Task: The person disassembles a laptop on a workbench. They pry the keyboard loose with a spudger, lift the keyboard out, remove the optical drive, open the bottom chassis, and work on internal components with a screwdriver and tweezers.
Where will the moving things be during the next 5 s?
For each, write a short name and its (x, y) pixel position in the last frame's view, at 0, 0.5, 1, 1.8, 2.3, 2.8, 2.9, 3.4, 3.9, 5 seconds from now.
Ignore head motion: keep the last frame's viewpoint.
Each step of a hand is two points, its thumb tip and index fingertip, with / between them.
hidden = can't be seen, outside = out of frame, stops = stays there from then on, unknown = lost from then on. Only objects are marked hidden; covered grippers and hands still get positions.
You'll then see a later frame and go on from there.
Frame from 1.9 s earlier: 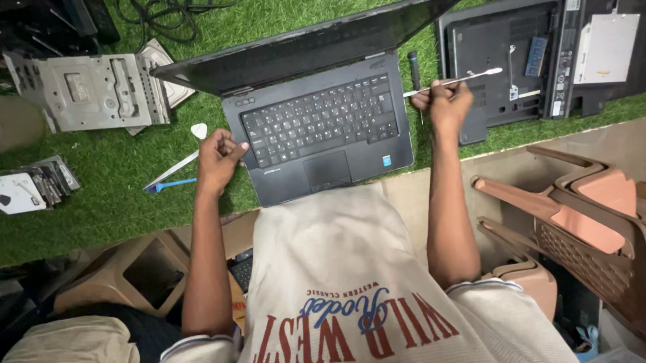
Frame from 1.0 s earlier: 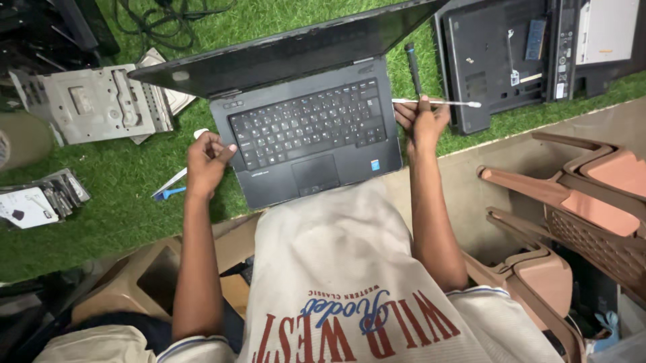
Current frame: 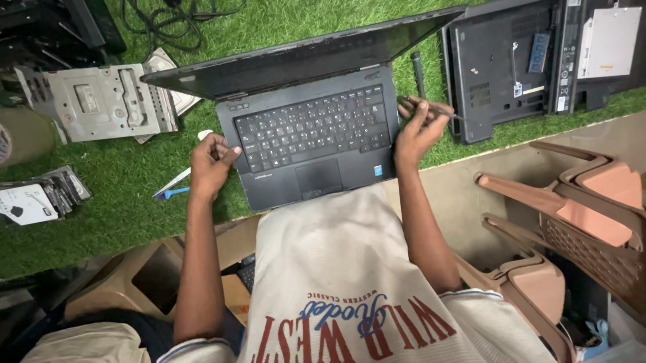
dark grey U-shaped keyboard bezel: (305, 89) (304, 88) (305, 91) (305, 91) (306, 94) (308, 93) (308, 94) (311, 90) (284, 131) (256, 130)
metal spudger: (432, 109) (439, 103) (434, 93) (442, 76) (443, 71) (441, 64) (446, 70) (461, 73) (451, 99) (341, 146)
left hand: (239, 150)/(229, 147) (240, 150)/(228, 149) (241, 149)/(228, 150) (243, 150)/(230, 148) (241, 144)/(230, 148) (231, 123)/(229, 130) (236, 124)/(233, 135) (236, 124)/(238, 131) (198, 166)/(202, 168) (172, 179)/(175, 183)
right hand: (425, 100)/(428, 100) (424, 94)/(429, 93) (426, 84)/(429, 85) (427, 64)/(430, 66) (428, 60)/(437, 54) (431, 53)/(434, 53) (434, 57)/(435, 60) (449, 64)/(447, 66) (447, 89)/(443, 91) (360, 157)/(357, 153)

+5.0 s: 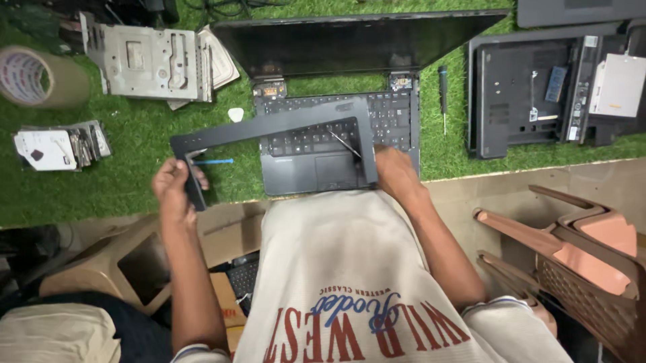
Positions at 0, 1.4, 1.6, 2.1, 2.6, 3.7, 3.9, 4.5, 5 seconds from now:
dark grey U-shaped keyboard bezel: (278, 122) (351, 114) (372, 99) (452, 124) outside outside stops
metal spudger: (355, 152) (356, 146) (356, 146) (356, 146) (356, 146) (356, 146) (354, 145) (459, 116) (451, 105)
left hand: (184, 161)/(186, 164) (232, 124)/(245, 105) (247, 119)/(245, 112) (321, 158)/(323, 139) (329, 164)/(334, 146) (321, 163)/(318, 100) (321, 159)/(334, 94) (326, 154)/(334, 104) (327, 159)/(335, 105)
right hand: (370, 167)/(368, 163) (445, 117)/(443, 106) (460, 111)/(481, 99) (503, 159)/(525, 145) (622, 169)/(633, 174) (430, 132)/(435, 121) (356, 160)/(363, 151) (440, 137)/(441, 125) (429, 105)/(437, 104)

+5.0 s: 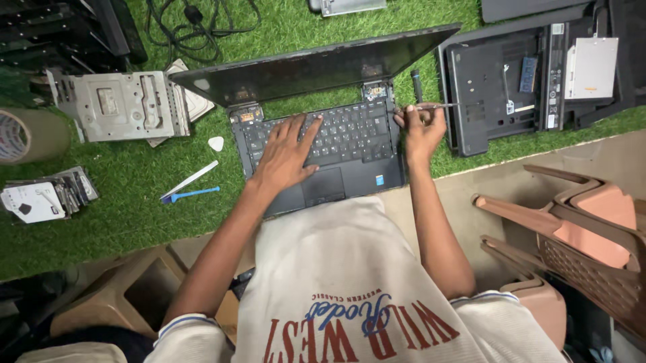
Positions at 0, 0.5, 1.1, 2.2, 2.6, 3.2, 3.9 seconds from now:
metal spudger: (429, 106) (432, 105) (432, 105) (432, 102) (429, 121) (424, 121) (426, 125)
left hand: (316, 170)/(317, 117) (316, 171)/(318, 116) (316, 171)/(317, 116) (319, 170)/(321, 114) (318, 171)/(320, 115) (320, 171)/(323, 114) (368, 145)/(378, 105)
right hand: (411, 104)/(418, 103) (407, 105)/(414, 102) (406, 105)/(413, 104) (409, 105)/(417, 98) (418, 119)/(418, 122) (416, 116)/(414, 117) (413, 121)/(412, 125)

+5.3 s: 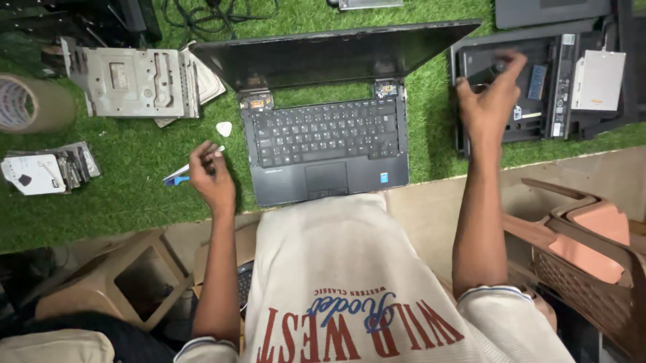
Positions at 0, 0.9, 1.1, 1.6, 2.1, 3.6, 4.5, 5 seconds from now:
black screwdriver with blue cap: (489, 77) (425, 89) (423, 89) (411, 81) (406, 84) (409, 80) (412, 82) (416, 83)
left hand: (216, 153)/(208, 142) (227, 150)/(221, 140) (227, 150)/(221, 140) (228, 149)/(223, 141) stops
right hand: (463, 83)/(498, 59) (421, 84)/(436, 85) (417, 83)/(434, 82) (409, 82)/(420, 68) (403, 88)/(415, 66) (406, 78)/(416, 63) (410, 86)/(420, 71) (417, 87)/(425, 70)

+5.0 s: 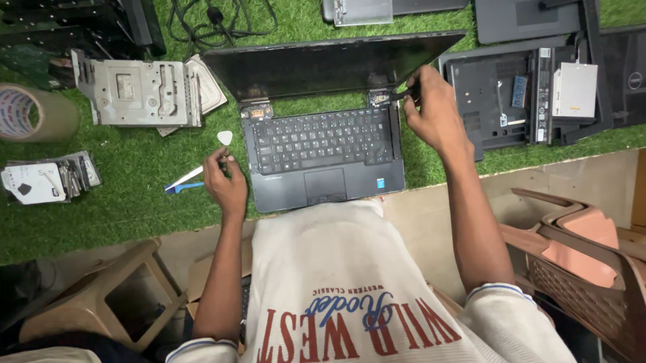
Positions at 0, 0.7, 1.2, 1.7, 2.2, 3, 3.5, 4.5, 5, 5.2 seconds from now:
black screwdriver with blue cap: (408, 93) (379, 115) (376, 116) (347, 123) (291, 112) (282, 107) (284, 105) hidden hidden hidden
left hand: (229, 159)/(224, 150) (338, 132)/(339, 116) (300, 137)/(298, 130) (279, 196)/(282, 189) (286, 201)/(290, 196) (288, 198)/(291, 194) (287, 199)/(291, 194) (293, 192)/(291, 184) (245, 161)/(242, 156) (245, 157)/(241, 153)
right hand: (409, 98)/(415, 82) (384, 120)/(392, 105) (377, 122)/(387, 108) (351, 126)/(355, 113) (293, 113)/(297, 99) (286, 113)/(290, 100) (287, 111)/(290, 98) (268, 112)/(247, 88) (263, 105)/(262, 87) (267, 115)/(246, 87)

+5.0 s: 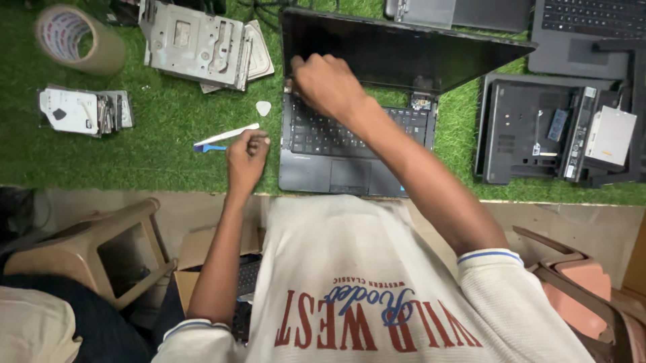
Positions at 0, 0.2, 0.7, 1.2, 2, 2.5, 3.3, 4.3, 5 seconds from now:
black screwdriver with blue cap: hidden hidden hidden hidden (327, 91) (334, 92) (448, 141) stops
left hand: (267, 139)/(265, 134) (267, 135)/(265, 130) (268, 132)/(266, 126) (267, 132)/(263, 125) (297, 107)/(295, 92) (301, 102)/(299, 94) (295, 180)/(296, 174) (279, 149)/(276, 139) (286, 116)/(286, 105)
right hand: (300, 86)/(304, 69) (303, 96)/(290, 64) (302, 87)/(303, 69) (307, 98)/(299, 71) (337, 97)/(333, 79) (343, 97)/(343, 80) (444, 155)/(453, 157) (349, 126)/(364, 114) (342, 109)/(363, 106)

